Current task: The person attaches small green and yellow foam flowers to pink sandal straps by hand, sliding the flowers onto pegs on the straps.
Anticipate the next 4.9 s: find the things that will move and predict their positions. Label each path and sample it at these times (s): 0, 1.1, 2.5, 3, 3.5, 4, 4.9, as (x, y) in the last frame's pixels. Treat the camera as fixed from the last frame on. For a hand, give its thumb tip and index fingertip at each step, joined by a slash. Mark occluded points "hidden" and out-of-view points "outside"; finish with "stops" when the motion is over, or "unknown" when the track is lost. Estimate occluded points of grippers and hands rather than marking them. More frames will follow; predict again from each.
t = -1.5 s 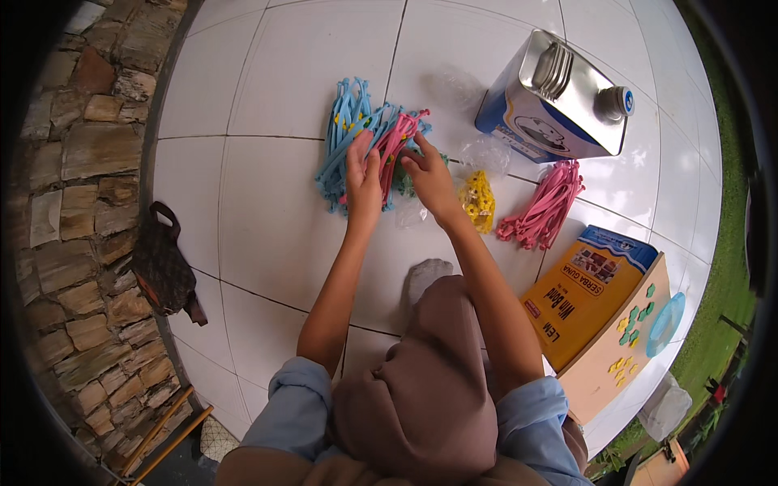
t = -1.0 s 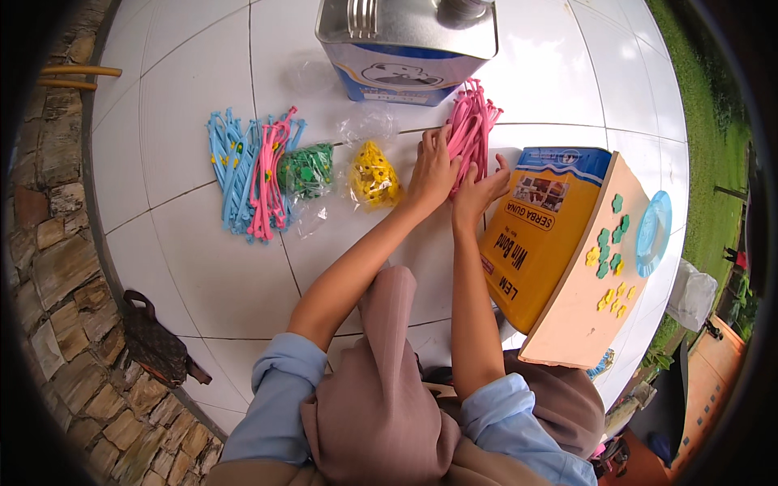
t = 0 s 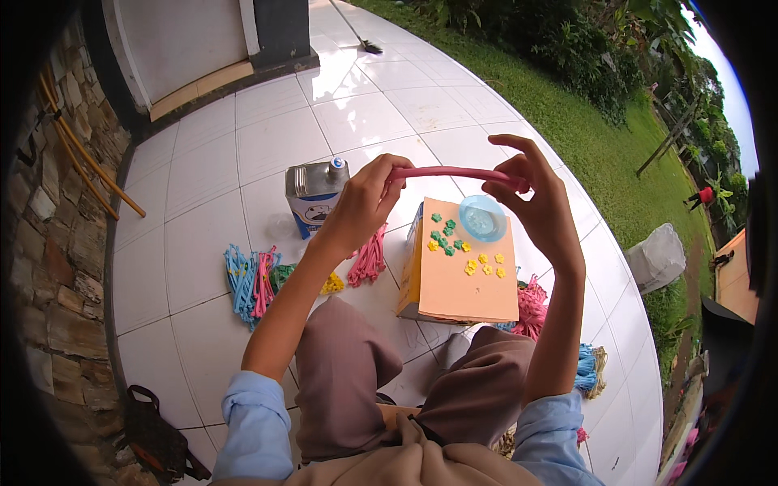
pink sandal strap pair: (452, 173) (482, 226) (396, 231) (384, 233) (397, 231) (407, 235) (415, 232)
yellow foam flower: (433, 245) (433, 245) (433, 245) (432, 247) (435, 245) (444, 245) (449, 215)
left hand: (402, 178)/(407, 169) (447, 241)/(436, 235) (411, 225)/(402, 223) (398, 229)/(378, 234) (420, 234)/(394, 237) (434, 239)/(410, 240) (443, 226)/(420, 234)
right hand: (487, 189)/(495, 146) (542, 214)/(552, 191) (449, 261)/(442, 250) (434, 255)/(425, 232) (430, 252)/(433, 210) (446, 252)/(438, 230) (454, 213)/(473, 198)

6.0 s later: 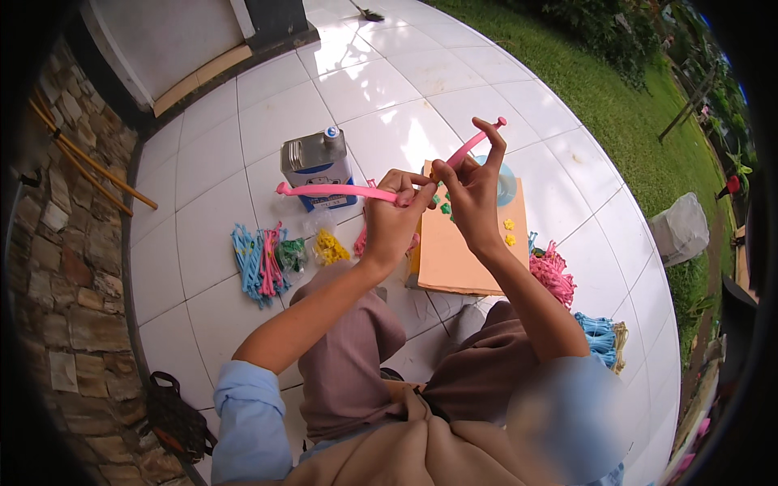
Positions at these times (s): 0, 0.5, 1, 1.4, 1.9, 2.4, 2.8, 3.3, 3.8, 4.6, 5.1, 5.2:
pink sandal strap pair: (410, 196) (384, 156) (420, 210) (409, 187) (426, 183) (445, 197) (382, 187) (386, 198) (383, 198) (420, 189) stops
green foam flower: (457, 218) (457, 218) (457, 218) (457, 218) (457, 218) (457, 218) (457, 217) (456, 216) (423, 202) (440, 174) stops
left hand: (435, 186)/(413, 201) (378, 113)/(383, 119) (408, 201)/(425, 176) (410, 166)/(415, 170) (409, 171)/(423, 175) (417, 186)/(431, 192) (374, 151)/(386, 162) (398, 171)/(402, 185) (419, 190)/(400, 193) (428, 180)/(429, 199) stops
right hand: (438, 163)/(479, 127) (408, 211)/(430, 160) (441, 189)/(448, 155) (470, 203)/(470, 165) (514, 154)/(519, 132) (520, 154)/(540, 119) (460, 228)/(456, 204) (456, 219)/(453, 198) (428, 217)/(430, 179) (448, 173)/(475, 150) stops

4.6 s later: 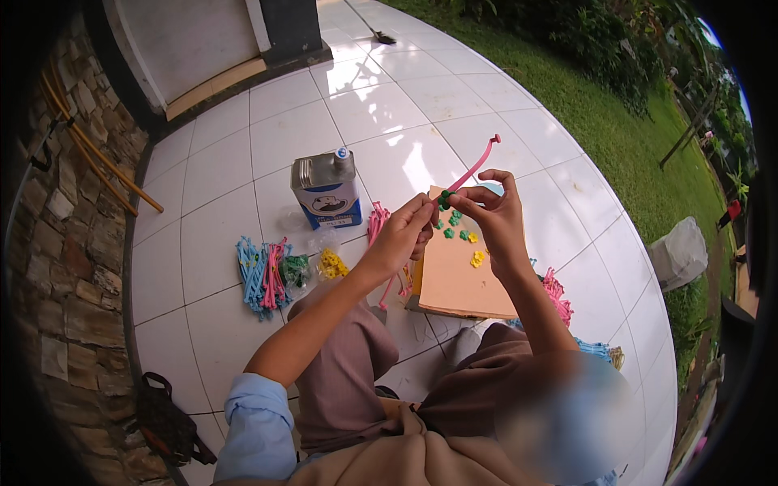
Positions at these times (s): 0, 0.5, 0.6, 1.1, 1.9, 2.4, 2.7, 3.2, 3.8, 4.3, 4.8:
pink sandal strap pair: (425, 213) (429, 217) (429, 215) (434, 209) (268, 208) (251, 258) (257, 259) (267, 272) hidden hidden hidden
green foam flower: (445, 199) (445, 201) (444, 200) (439, 202) (286, 204) hidden hidden hidden hidden hidden hidden
pink sandal strap pair: hidden hidden hidden hidden hidden hidden hidden hidden hidden (375, 220) (381, 133)
left hand: (433, 205)/(433, 223) (433, 209)/(433, 227) (434, 208)/(434, 226) (432, 207)/(433, 225) (261, 219)/(251, 191) (225, 235)/(224, 239) (239, 249)/(244, 251) (250, 253)/(258, 259) (374, 251)/(373, 244) (380, 246)/(376, 237) (390, 167)/(368, 163)
right hand: (452, 199)/(479, 178) (448, 199)/(475, 179) (449, 198)/(477, 178) (446, 197)/(476, 162) (322, 190)/(332, 174) (309, 233)/(311, 225) (266, 244)/(263, 245) (265, 251)/(265, 255) (380, 253)/(390, 245) (383, 232)/(403, 220) (420, 158)/(445, 119)

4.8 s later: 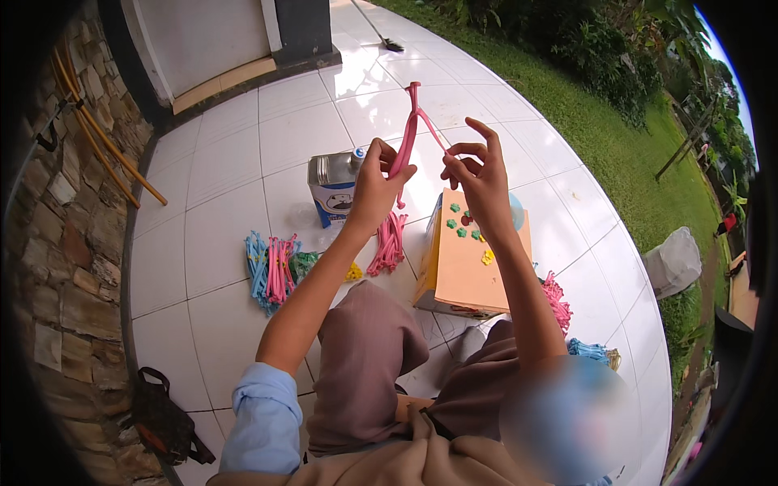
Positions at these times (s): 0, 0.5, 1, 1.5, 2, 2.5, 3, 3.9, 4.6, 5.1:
pink sandal strap pair: (411, 134) (461, 177) (431, 161) (449, 221) (417, 191) (449, 211) (432, 204) (422, 202) (437, 195) (458, 204)
yellow foam flower: (489, 253) (489, 253) (489, 253) (489, 253) (489, 253) (489, 253) (489, 253) (490, 254) (508, 208) (508, 194)
left hand: (416, 166)/(395, 161) (455, 164)/(465, 158) (394, 165)/(406, 156) (431, 219)/(460, 177) (425, 199)/(406, 182) (435, 214)/(421, 202) (452, 203)/(423, 195) (440, 201)/(419, 205) (454, 200)/(432, 204) (479, 209)/(454, 215)
right hand: (447, 159)/(469, 125) (488, 190)/(519, 152) (496, 197)/(497, 173) (460, 218)/(460, 189) (503, 197)/(494, 189) (531, 205)/(557, 171) (554, 198)/(582, 180) (492, 258)/(492, 244) (510, 211)/(517, 190) (509, 196)/(518, 174)

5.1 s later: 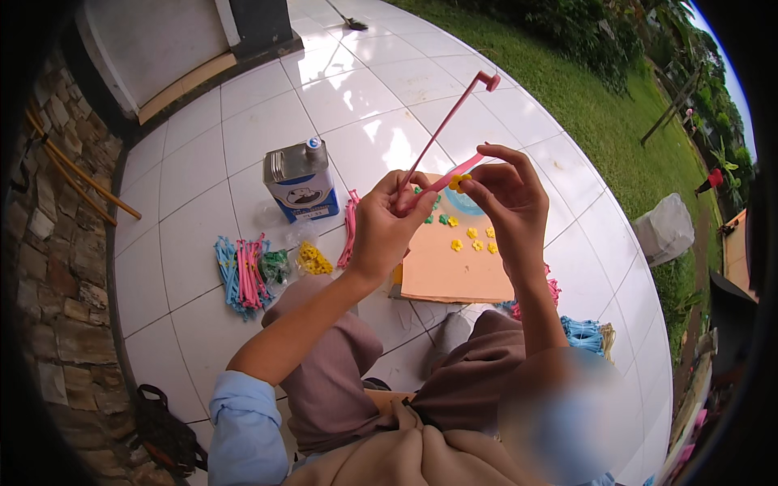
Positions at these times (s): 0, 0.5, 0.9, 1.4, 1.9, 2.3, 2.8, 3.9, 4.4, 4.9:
pink sandal strap pair: (407, 194) (411, 199) (416, 200) (414, 201) (388, 172) (352, 192) (379, 210) (351, 221) (358, 207) (387, 207)
yellow foam flower: (459, 182) (453, 185) (452, 183) (448, 197) (389, 128) hidden hidden hidden hidden hidden
green foam flower: (429, 218) (429, 218) (429, 218) (429, 218) (429, 218) (429, 218) hidden (427, 218) (428, 167) (416, 184)
left hand: (434, 198)/(403, 209) (434, 202)/(417, 208) (435, 205)/(415, 217) (435, 210)/(427, 208) (374, 135)/(365, 133) (327, 142)/(320, 120) (341, 199)/(366, 174) (369, 185)/(379, 199) (373, 184)/(376, 192) (402, 189)/(407, 203)
right hand: (466, 182)/(477, 154) (459, 182)/(483, 152) (456, 187)/(483, 148) (445, 201)/(459, 161) (378, 233)/(415, 168) (355, 232)/(395, 176) (405, 209)/(416, 172) (430, 224)/(426, 210) (437, 170)/(434, 158) (427, 179)/(452, 151)

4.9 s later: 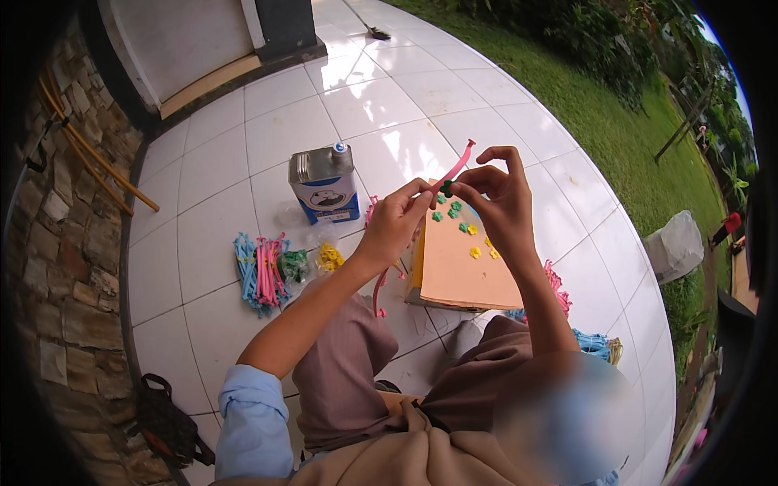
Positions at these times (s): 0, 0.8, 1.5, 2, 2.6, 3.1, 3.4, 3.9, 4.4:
pink sandal strap pair: (416, 210) (413, 222) (330, 196) (274, 269) (271, 269) (271, 269) (271, 269) hidden hidden
green foam flower: (446, 188) (445, 205) (358, 192) hidden hidden hidden hidden hidden hidden
pink sandal strap pair: hidden hidden hidden hidden hidden (383, 215) (375, 192) (444, 141) (470, 181)
left hand: (430, 194)/(434, 208) (435, 211)/(435, 226) (320, 197)/(316, 182) (258, 242)/(254, 234) (377, 242)/(379, 229) (379, 234)/(379, 216) (359, 196)/(361, 174) (409, 159)/(402, 168) (433, 184)/(439, 170)
right hand: (455, 185)/(478, 161) (452, 199)/(470, 164) (357, 189)/(361, 168) (282, 271)/(275, 260) (393, 247)/(402, 241) (390, 229)/(394, 225) (394, 201)/(407, 187) (490, 164)/(504, 129) (477, 195)/(523, 161)

